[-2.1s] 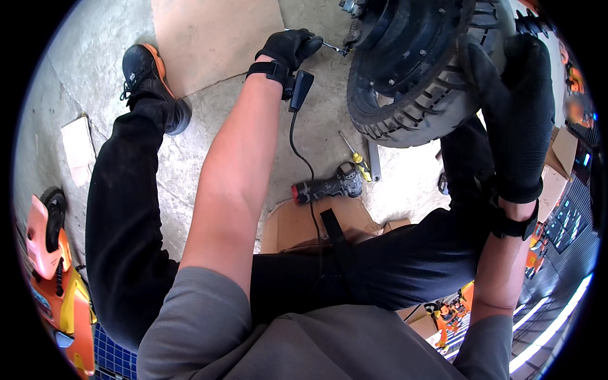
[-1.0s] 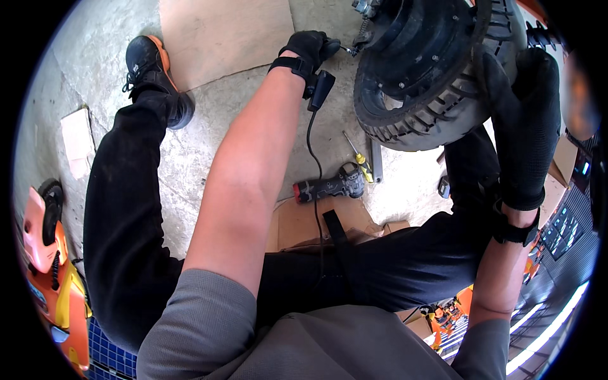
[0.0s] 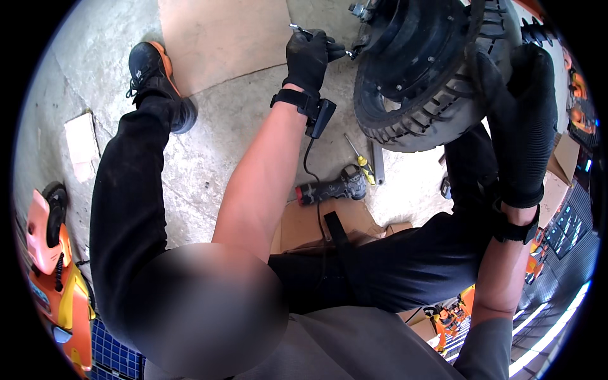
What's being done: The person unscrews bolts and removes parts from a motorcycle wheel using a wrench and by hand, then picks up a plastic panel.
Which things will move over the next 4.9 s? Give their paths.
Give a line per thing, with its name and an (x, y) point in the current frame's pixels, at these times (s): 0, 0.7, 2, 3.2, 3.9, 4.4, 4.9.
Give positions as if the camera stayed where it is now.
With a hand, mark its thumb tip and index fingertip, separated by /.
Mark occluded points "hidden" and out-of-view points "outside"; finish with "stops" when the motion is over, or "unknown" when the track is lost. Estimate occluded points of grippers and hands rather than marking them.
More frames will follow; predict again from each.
small silver open-end wrench: (321, 41) (306, 20) (324, 43) (341, 35) (312, 44) (320, 45) (327, 45)
left hand: (325, 34)/(328, 36) (316, 14)/(316, 15) (331, 48)/(325, 41) (352, 37)/(348, 38) (323, 47)/(319, 36) (328, 51)/(324, 39) (330, 44)/(324, 39)

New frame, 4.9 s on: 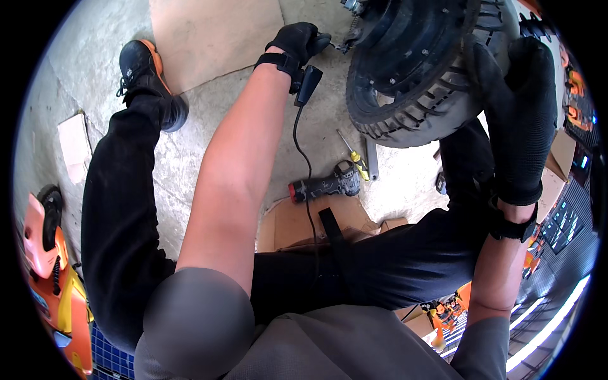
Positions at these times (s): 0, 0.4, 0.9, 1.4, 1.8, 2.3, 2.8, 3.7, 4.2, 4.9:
small silver open-end wrench: (321, 40) (320, 38) (310, 31) (312, 37) (316, 39) (315, 37) (330, 33) outside (327, 47) (337, 45)
left hand: (323, 39)/(318, 34) (327, 40)/(327, 31) (315, 34)/(319, 26) (301, 30)/(313, 27) (320, 48)/(322, 33) (310, 32)/(318, 30) (346, 33)/(341, 33) outside/(295, 0) (334, 52)/(340, 53) (347, 50)/(349, 51)

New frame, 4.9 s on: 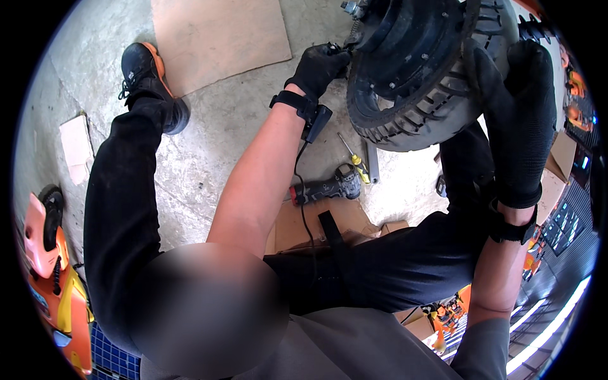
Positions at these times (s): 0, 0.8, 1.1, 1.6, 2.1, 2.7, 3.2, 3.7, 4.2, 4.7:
small silver open-end wrench: (338, 48) (291, 63) (287, 63) (489, 143) (547, 118) (390, 109) (434, 82) (404, 101) (440, 89) (408, 88)
left hand: (347, 54)/(350, 55) (300, 44)/(296, 47) (310, 38)/(302, 46) (535, 140)/(499, 107) (567, 126)/(545, 106) (455, 55)/(435, 4) (454, 42)/outside (452, 42)/(442, 7) (461, 48)/(444, 19) (441, 50)/(460, 48)
right hand: (474, 63)/(499, 60) (496, 85)/(515, 73) (489, 106)/(495, 87) (455, 131)/(450, 112) (502, 122)/(490, 100) (397, 136)/(392, 130) (422, 92)/(414, 97) (409, 116)/(408, 113) (442, 94)/(428, 89) (399, 98)/(390, 97)

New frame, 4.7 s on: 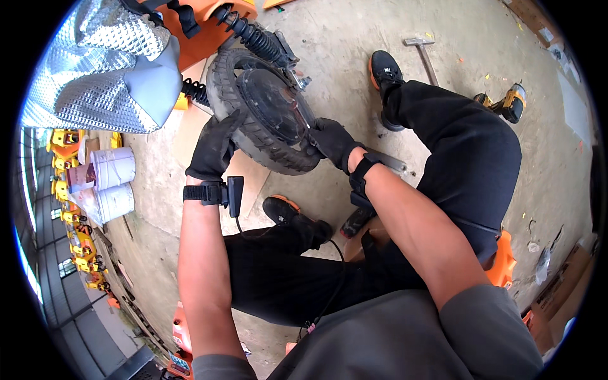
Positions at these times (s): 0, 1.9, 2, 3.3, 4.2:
small silver open-end wrench: (305, 121) (316, 123) (316, 122) (296, 109) (231, 126)
left hand: (239, 128)/(246, 109) (240, 136)/(248, 108) (241, 137)/(248, 108) (232, 111)/(235, 106) (163, 138)/(165, 133)
right hand: (306, 132)/(304, 136) (318, 134)/(318, 139) (318, 134)/(318, 139) (308, 123)/(303, 121) (254, 131)/(253, 123)

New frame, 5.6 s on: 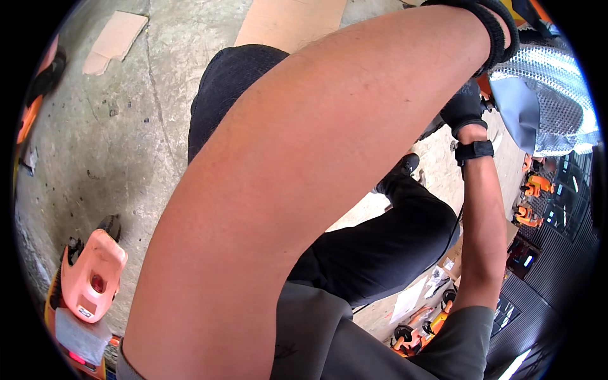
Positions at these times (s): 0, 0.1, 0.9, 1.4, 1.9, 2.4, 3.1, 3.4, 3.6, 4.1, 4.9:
right hand: (442, 81)/(436, 74) (451, 84)/(446, 78) (451, 68)/(449, 57) (449, 66)/(446, 58) (449, 69)/(447, 60) (435, 87)/(434, 83) (411, 91)/(409, 88) (406, 90)/(404, 88) (404, 83)/(402, 81) (438, 80)/(434, 72) (473, 124)/(476, 119)

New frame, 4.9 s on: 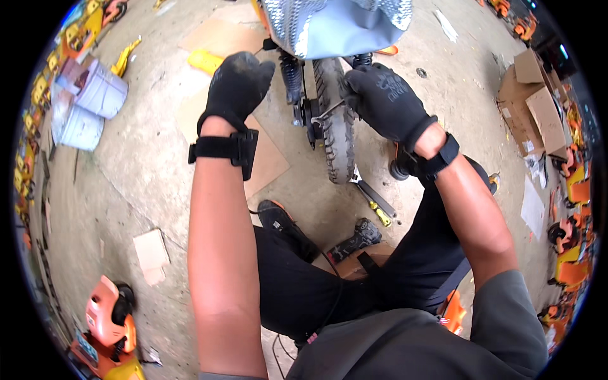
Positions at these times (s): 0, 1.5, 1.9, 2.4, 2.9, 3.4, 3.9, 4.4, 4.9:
small silver open-end wrench: (331, 109) (356, 116) (357, 138) (351, 140) (347, 126) (353, 153) (350, 123) (352, 120) (370, 157)
left hand: (262, 71)/(267, 70) (312, 118)/(335, 108) (308, 118)/(331, 108) (308, 120)/(335, 106) (307, 120)/(330, 107) (311, 118)/(335, 103) (313, 124)/(335, 104) (307, 124)/(335, 106) (317, 112)/(321, 102)
right hand: (356, 91)/(353, 85) (357, 117)/(353, 122) (359, 152)/(354, 154) (351, 151)/(346, 156) (349, 133)/(345, 140) (350, 162)/(344, 172) (351, 131)/(347, 137) (352, 122)/(348, 129) (379, 162)/(372, 173)

